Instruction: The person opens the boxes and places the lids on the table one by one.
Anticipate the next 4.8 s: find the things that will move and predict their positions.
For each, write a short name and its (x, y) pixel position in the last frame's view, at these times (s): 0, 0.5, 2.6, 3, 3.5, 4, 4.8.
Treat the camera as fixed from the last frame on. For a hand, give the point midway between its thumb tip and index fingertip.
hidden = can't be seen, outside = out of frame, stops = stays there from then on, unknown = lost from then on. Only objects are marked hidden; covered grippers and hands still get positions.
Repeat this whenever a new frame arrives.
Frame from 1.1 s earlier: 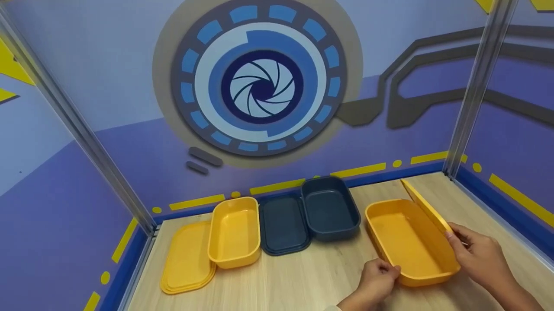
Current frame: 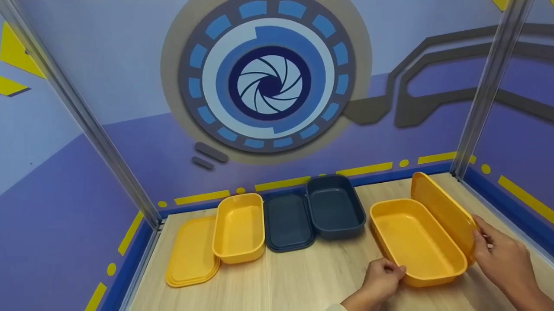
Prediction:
large yellow box: (417, 243) (417, 243) (417, 243) (417, 242) (414, 238) (403, 226) (392, 210)
large yellow lid: (445, 213) (455, 215) hidden (468, 233) (461, 227) (451, 218) (441, 206)
left hand: (404, 273) (404, 272) (421, 284) (431, 284) (427, 279) (413, 262) (403, 245)
right hand: (476, 226) (497, 224) unknown

